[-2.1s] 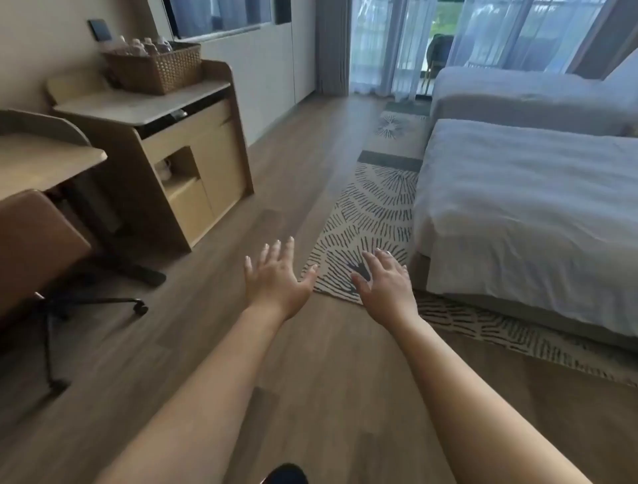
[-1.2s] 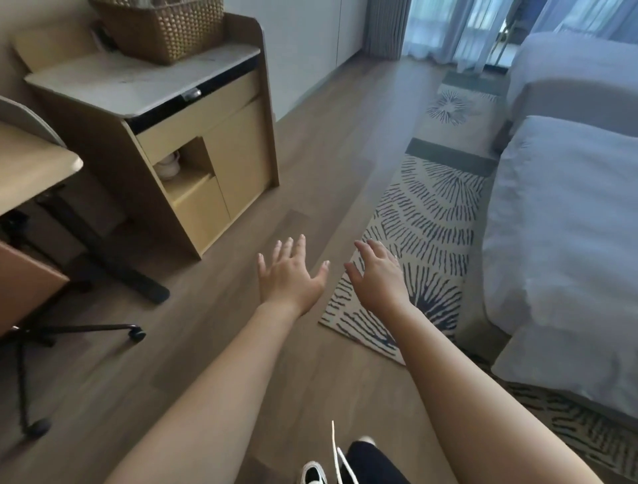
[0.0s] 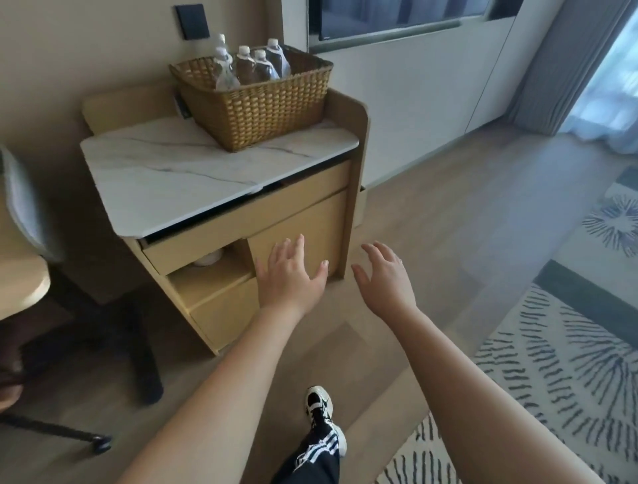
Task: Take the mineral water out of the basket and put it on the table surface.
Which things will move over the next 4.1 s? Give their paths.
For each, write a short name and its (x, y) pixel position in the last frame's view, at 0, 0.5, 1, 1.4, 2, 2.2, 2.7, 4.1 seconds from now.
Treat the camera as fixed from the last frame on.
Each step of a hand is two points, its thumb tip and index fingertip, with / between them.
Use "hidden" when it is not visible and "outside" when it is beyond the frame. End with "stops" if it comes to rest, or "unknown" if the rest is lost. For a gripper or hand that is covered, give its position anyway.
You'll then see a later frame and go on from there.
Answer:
clear water bottle with blue band: (263, 72) (263, 72) (263, 72) (263, 72) (268, 83) (268, 82) (252, 53) (91, 117)
clear water bottle with blue band: (276, 60) (276, 60) (276, 60) (276, 60) (280, 73) (279, 74) (279, 46) (128, 109)
white paper bottle-neck tag: hidden (277, 79) (277, 79) (277, 79) (280, 82) (279, 80) (260, 44) (99, 103)
white paper bottle-neck tag: hidden (287, 71) (287, 71) (287, 71) (288, 74) (287, 75) (288, 46) (136, 111)
left hand: (323, 260)/(299, 233) (287, 132)/(265, 120) (274, 72)/(252, 58) (270, 65)/(250, 56) (279, 79)/(261, 70) (278, 77)/(261, 69) (258, 42)/(238, 34) (101, 104)/(73, 106)
right hand: (355, 265)/(365, 245) (312, 142)/(318, 130) (298, 85)/(300, 73) (291, 52)/(292, 43) (273, 68)/(278, 58) (273, 70)/(276, 61) (272, 39)/(274, 30) (114, 105)/(122, 94)

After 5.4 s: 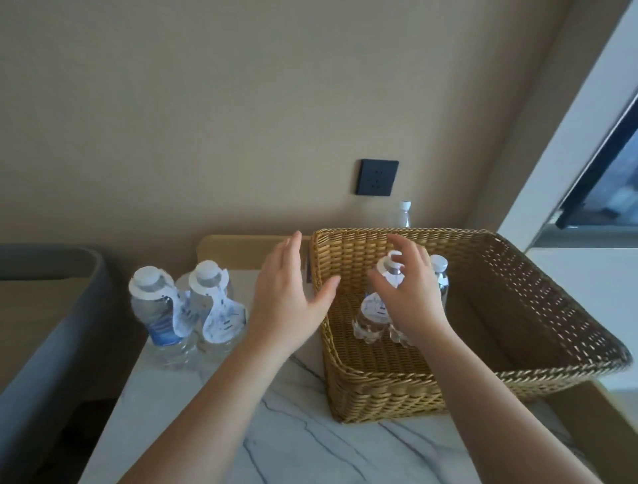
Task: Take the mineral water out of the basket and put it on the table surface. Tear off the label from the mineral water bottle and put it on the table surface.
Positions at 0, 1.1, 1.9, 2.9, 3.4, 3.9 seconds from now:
clear water bottle with blue band: (379, 297) (389, 286) (188, 377) (189, 451) (179, 454) (179, 454)
clear water bottle with blue band: (429, 294) (435, 284) (270, 361) (261, 433) (281, 444) (282, 438)
white paper bottle-neck tag: (377, 305) (393, 301) (191, 408) (196, 477) outside outside
white paper bottle-neck tag: hidden (453, 296) (302, 382) (278, 467) (300, 470) (317, 462)
left hand: (335, 277)/(297, 232) (408, 273)/(377, 256) (231, 345)/(175, 316) (224, 423)/(175, 397) (270, 440)/(249, 405) (278, 427)/(260, 387)
right hand: (369, 267)/(387, 233) (419, 281)/(429, 250) (244, 347)/(267, 285) (240, 422)/(269, 383) (262, 448)/(286, 384) (325, 425)/(319, 426)

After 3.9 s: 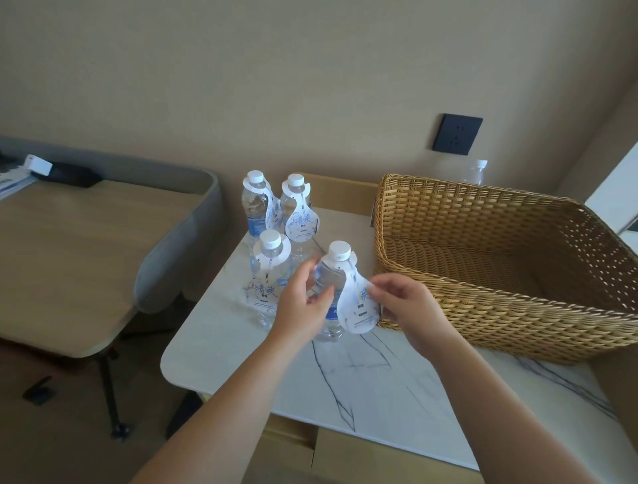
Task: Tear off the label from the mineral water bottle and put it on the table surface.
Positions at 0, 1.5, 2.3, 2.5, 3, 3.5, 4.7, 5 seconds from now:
clear water bottle with blue band: (270, 277) (270, 277) (270, 277) (270, 277) (270, 277) (270, 277) (257, 285) (270, 283)
clear water bottle with blue band: (334, 290) (329, 290) (333, 294) (333, 294) (317, 285) stops
white paper bottle-neck tag: (263, 292) (263, 292) (263, 292) (263, 292) (263, 292) (263, 292) (275, 263) (332, 294)
white paper bottle-neck tag: (357, 304) (388, 380) (468, 395) (464, 398) stops
left hand: (333, 284)/(324, 255) (345, 284)/(322, 263) (345, 284)/(323, 266) (345, 284)/(322, 264) (328, 297)/(305, 258) (241, 271)/(239, 259) (276, 277)/(263, 250) (284, 277)/(268, 254)
right hand: (367, 291)/(362, 288) (385, 388)/(387, 364) (433, 408)/(452, 390) (444, 402)/(459, 384) (392, 351)/(397, 328) (283, 308)/(292, 283) (286, 270)/(290, 261) (341, 301)/(343, 294)

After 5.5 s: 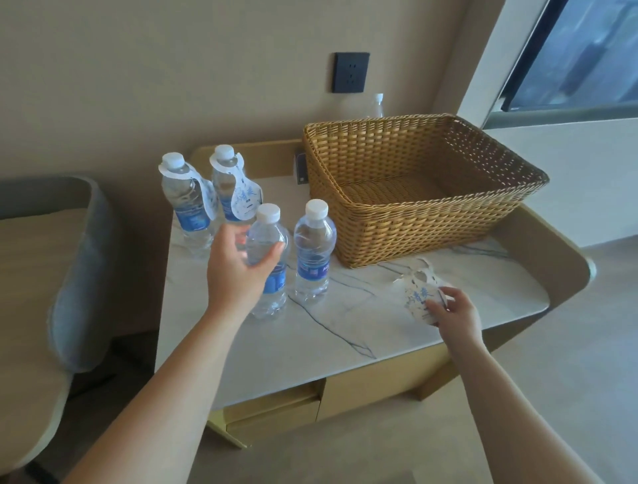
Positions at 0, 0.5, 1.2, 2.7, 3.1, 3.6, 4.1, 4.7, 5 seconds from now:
clear water bottle with blue band: (187, 205) (187, 205) (187, 205) (187, 205) (187, 205) (188, 203) (180, 217) (184, 243) (184, 248)
clear water bottle with blue band: (267, 261) (267, 263) (270, 260) (311, 237) stops
white paper bottle-neck tag: (208, 197) (208, 197) (208, 197) (208, 197) (208, 197) (204, 197) (203, 211) (206, 235) (188, 215)
left hand: (281, 244)/(253, 231) (280, 249)/(249, 234) (280, 250)/(252, 233) (258, 239)/(245, 219) (175, 222)/(156, 206) (200, 186)/(174, 171) (187, 206)/(176, 182) (192, 232)/(181, 207) (198, 235)/(179, 205)
right hand: (428, 299)/(436, 288) (390, 319)/(396, 303) (379, 294)/(392, 274) (321, 251)/(349, 210) (218, 257)/(225, 228) (200, 225)/(206, 190) (192, 220)/(214, 196) (216, 219)/(216, 222) (203, 203)/(202, 204)

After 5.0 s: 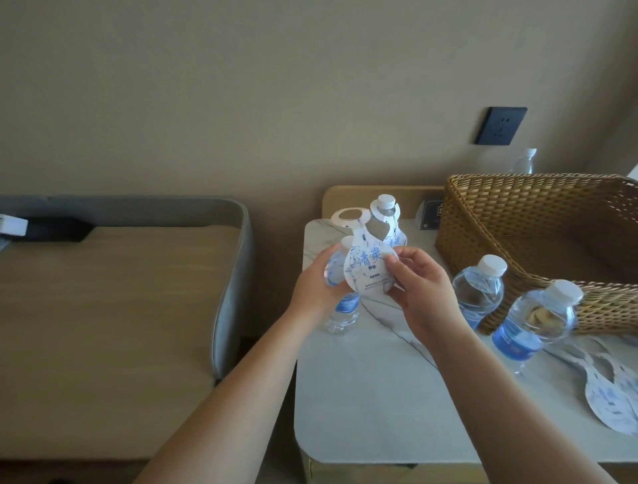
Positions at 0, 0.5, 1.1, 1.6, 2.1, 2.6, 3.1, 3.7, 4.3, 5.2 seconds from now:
clear water bottle with blue band: (383, 222) (383, 222) (383, 222) (383, 222) (383, 222) (383, 222) (383, 222) (378, 237) stops
white paper bottle-neck tag: (368, 264) (491, 304) outside (616, 392) stops
white paper bottle-neck tag: (395, 234) (395, 234) (395, 234) (395, 234) (395, 234) (395, 234) (395, 234) (395, 247) (416, 214) outside
left hand: (361, 280)/(342, 248) (409, 302)/(369, 251) (523, 358)/(472, 308) (512, 370)/(458, 322) (485, 365)/(435, 321) (348, 242)/(339, 220) (370, 223)/(364, 197) (381, 233)/(377, 214) (384, 225)/(376, 201) (610, 301)/(607, 254)
right hand: (386, 256)/(387, 258) (517, 313)/(515, 303) outside outside (574, 378)/(578, 362) (414, 291)/(419, 278) (391, 241)/(413, 230) (404, 241)/(402, 240) (426, 207)/(425, 205) outside

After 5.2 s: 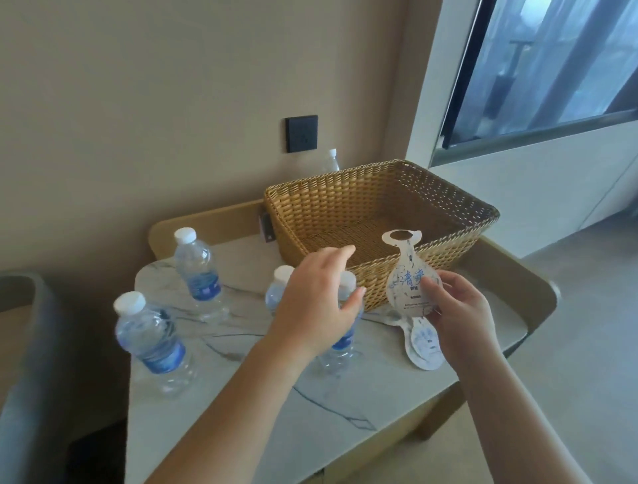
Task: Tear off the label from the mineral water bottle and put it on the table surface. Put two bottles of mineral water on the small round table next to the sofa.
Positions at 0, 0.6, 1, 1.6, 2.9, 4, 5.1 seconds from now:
clear water bottle with blue band: (280, 291) (280, 291) (280, 291) (280, 291) (287, 332) outside hidden
clear water bottle with blue band: (342, 324) (342, 324) (342, 324) (342, 324) (337, 332) (318, 425) hidden
white paper bottle-neck tag: (413, 284) (431, 334) (423, 331) (423, 334) (423, 334) (423, 334) hidden
left hand: (360, 283)/(352, 243) (358, 293)/(355, 276) (358, 293)/(356, 278) (363, 289)/(352, 264) (313, 318)/(285, 296) (311, 457)/(257, 448) unknown
right hand: (423, 278)/(421, 276) (441, 325)/(440, 325) (432, 319)/(434, 317) (402, 320)/(406, 297) (319, 339)/(340, 296) (310, 468)/(304, 392) unknown

